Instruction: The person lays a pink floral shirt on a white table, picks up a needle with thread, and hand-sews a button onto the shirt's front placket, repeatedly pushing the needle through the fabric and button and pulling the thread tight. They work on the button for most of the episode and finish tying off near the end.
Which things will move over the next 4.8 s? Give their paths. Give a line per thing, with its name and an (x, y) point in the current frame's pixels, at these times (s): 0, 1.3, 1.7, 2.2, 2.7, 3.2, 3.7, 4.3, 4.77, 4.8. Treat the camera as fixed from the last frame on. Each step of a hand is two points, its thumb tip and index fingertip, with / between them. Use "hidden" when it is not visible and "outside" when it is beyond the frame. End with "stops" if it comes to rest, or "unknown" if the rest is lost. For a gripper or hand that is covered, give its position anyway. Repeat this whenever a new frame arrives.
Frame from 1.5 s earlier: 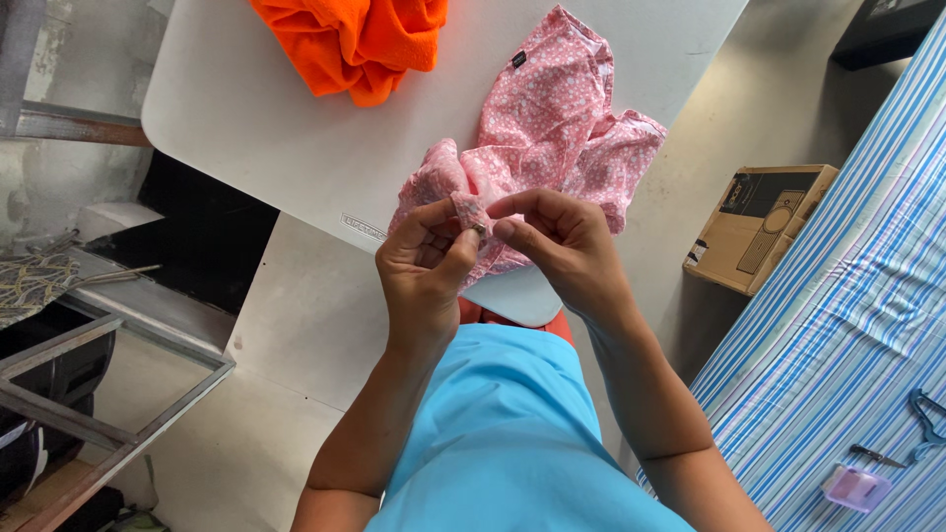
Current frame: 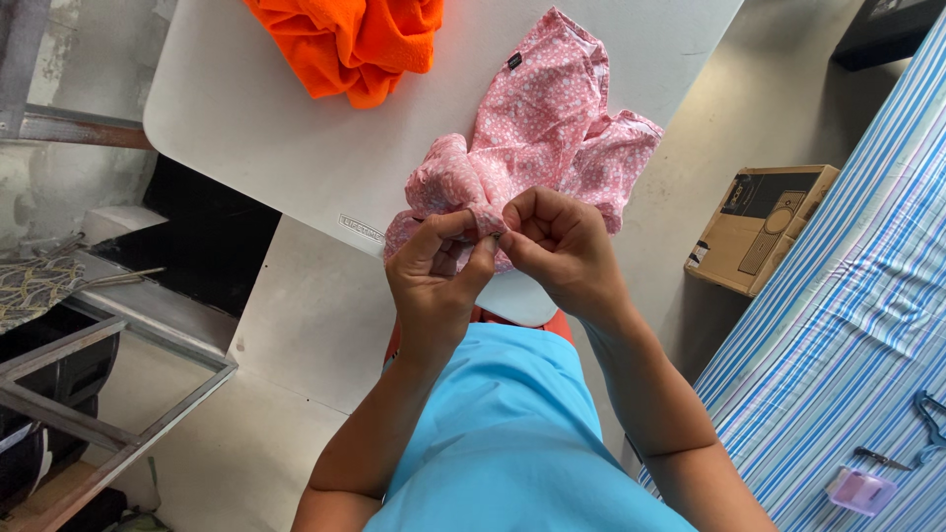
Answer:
left hand: (491, 242)/(486, 217) (477, 238)/(472, 220) (476, 237)/(471, 220) (473, 232)/(469, 213) (473, 232)/(467, 214) (474, 233)/(469, 216) (475, 231)/(465, 212) stops
right hand: (503, 239)/(511, 234) (512, 234)/(532, 216) (554, 223)/(543, 220) (540, 216)/(519, 163) (550, 224)/(551, 208) (547, 214)/(535, 210) (512, 230)/(510, 220) (502, 249)/(498, 231) stops

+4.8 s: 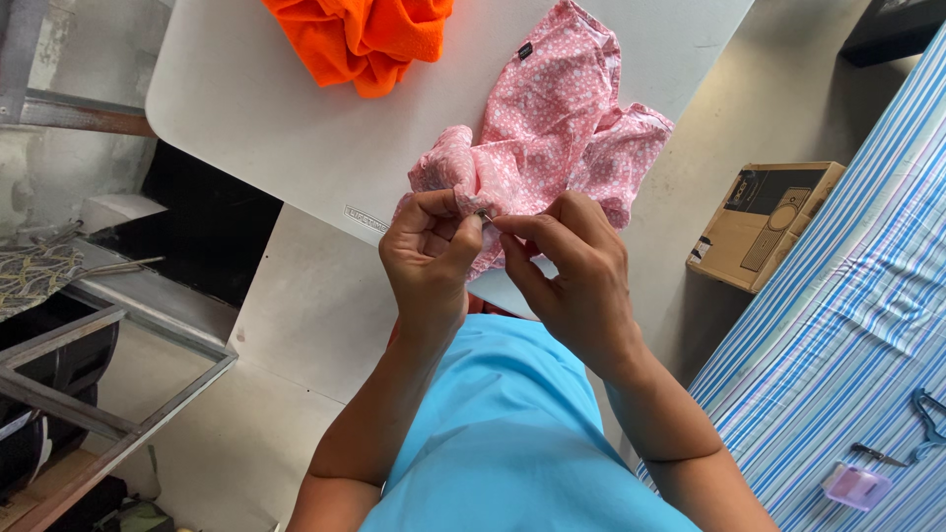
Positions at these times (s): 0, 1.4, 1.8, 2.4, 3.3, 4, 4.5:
right hand: (507, 243)/(501, 223) (510, 242)/(507, 229) (505, 227)/(504, 219) stops

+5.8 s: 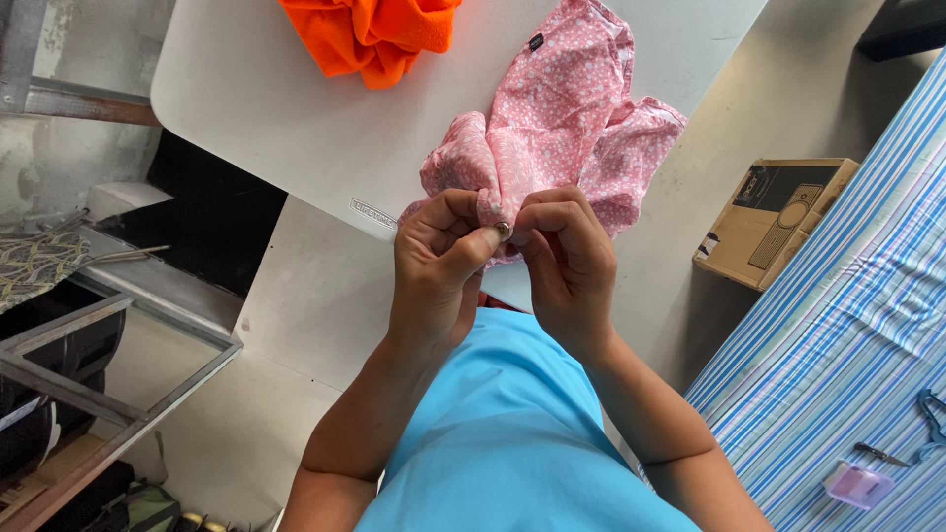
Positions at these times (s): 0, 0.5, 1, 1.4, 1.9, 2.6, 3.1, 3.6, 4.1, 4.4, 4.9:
right hand: (521, 225)/(520, 229) (519, 226)/(522, 229) (520, 225)/(525, 227) (521, 235)/(524, 228) (520, 236)/(525, 231) (525, 232)/(529, 233) (528, 229)/(531, 232) (516, 233)/(521, 227) (530, 232)/(533, 236) (517, 242)/(569, 216) (523, 237)/(565, 224)

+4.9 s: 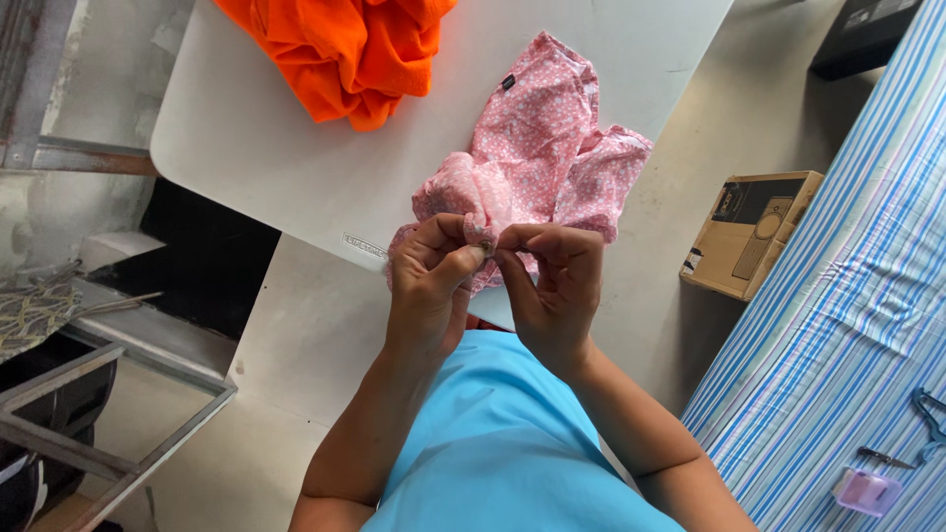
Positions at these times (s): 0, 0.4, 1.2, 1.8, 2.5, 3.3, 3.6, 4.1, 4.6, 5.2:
small metallic button: (486, 248) (490, 247) hidden hidden hidden hidden hidden hidden (480, 232) (446, 217)
sewing needle with thread: (494, 251) (498, 247) (488, 246) (490, 241) (483, 237) (480, 235) (477, 233) (484, 238) (531, 241) (580, 242)
left hand: (474, 245)/(474, 227) (479, 242)/(480, 225) (481, 240)/(479, 227) (487, 242)/(482, 230) (485, 239)/(477, 226) (476, 234)/(473, 220) (471, 233)/(471, 217) (482, 236)/(479, 222) (473, 232)/(471, 219) (441, 219)/(439, 200)
right hand: (503, 258)/(540, 244) (509, 254)/(541, 244) (492, 246)/(498, 237) (504, 238)/(506, 241) (495, 239)/(494, 235) (493, 236)/(496, 236) (491, 240)/(488, 231) (497, 238)/(499, 244) (541, 241)/(548, 235) (597, 249)/(605, 236)

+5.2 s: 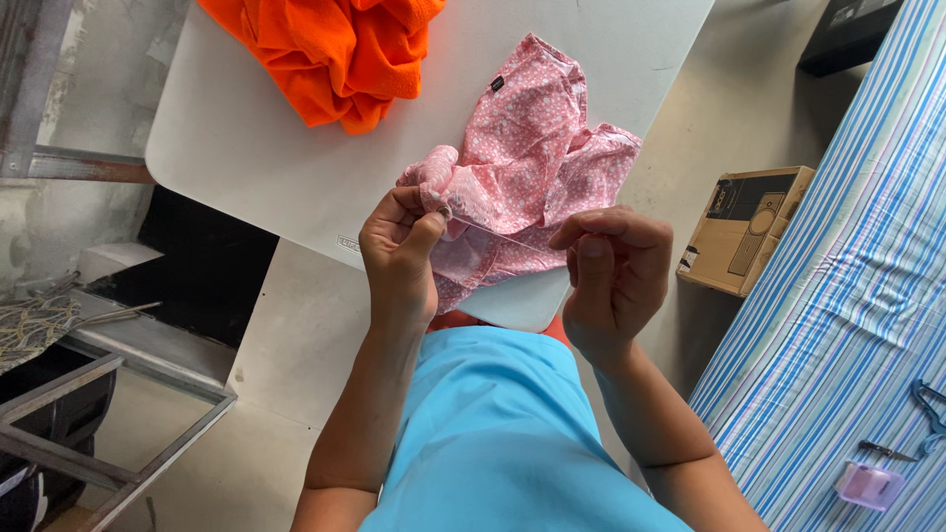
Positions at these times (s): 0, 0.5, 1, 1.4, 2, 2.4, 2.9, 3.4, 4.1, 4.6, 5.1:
small metallic button: (445, 213) (432, 210) (448, 219) (452, 222) (505, 208) (453, 188) (470, 200) (483, 190) (457, 186) (464, 192) (476, 196)
sewing needle with thread: (576, 232) (580, 231) (598, 226) (623, 203) (624, 157) (650, 118) (608, 131) (564, 175) (589, 188) (564, 200) (508, 218)
left hand: (440, 215)/(438, 197) (426, 213)/(426, 198) (443, 220)/(443, 203) (446, 221)/(445, 205) (498, 209)/(497, 202) (451, 186)/(450, 187) (469, 204)/(468, 197) (479, 190)/(477, 189) (450, 188)/(446, 182) (456, 195)/(454, 185) (468, 198)/(464, 189)
right hand: (593, 239)/(600, 226) (595, 238)/(600, 227) (606, 229)/(609, 220) (639, 213)/(634, 207) (641, 168)/(625, 158) (672, 125)/(649, 114) (623, 135)/(607, 132) (579, 175)/(568, 177) (601, 185)/(594, 188) (577, 200)/(570, 196) (509, 226)/(523, 216)

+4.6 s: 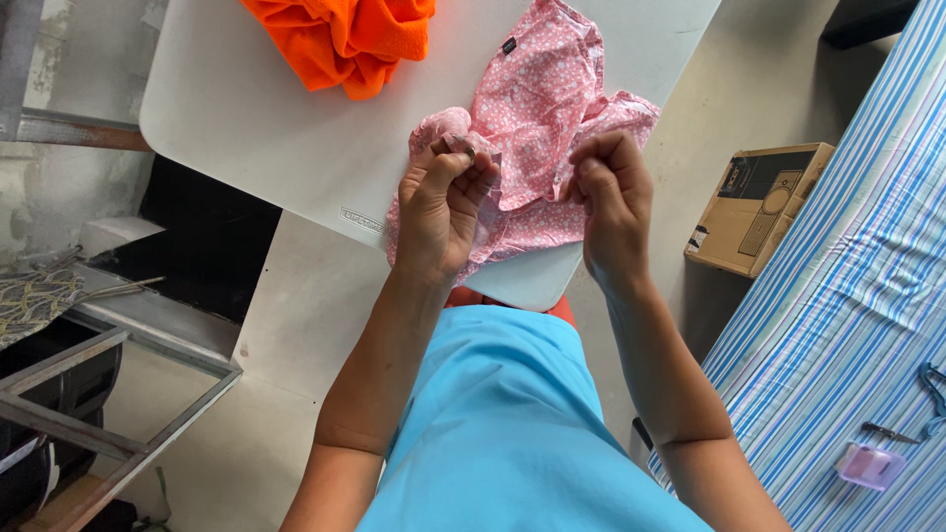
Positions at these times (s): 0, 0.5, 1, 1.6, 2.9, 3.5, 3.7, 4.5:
small metallic button: (469, 154) (481, 158) (491, 169) (496, 176) (512, 196) stops
sewing needle with thread: (572, 163) (513, 181) (519, 176) (505, 186) (519, 202) stops
left hand: (460, 157)/(458, 146) (472, 160)/(469, 150) (485, 173)/(484, 161) (486, 174)/(486, 164) (502, 192)/(504, 176) (500, 196)/(502, 180) stops
right hand: (586, 162)/(579, 157) (515, 190)/(529, 179) (534, 178)/(533, 175) (513, 196)/(512, 184) (528, 193)/(528, 188) (525, 197)/(525, 196) stops

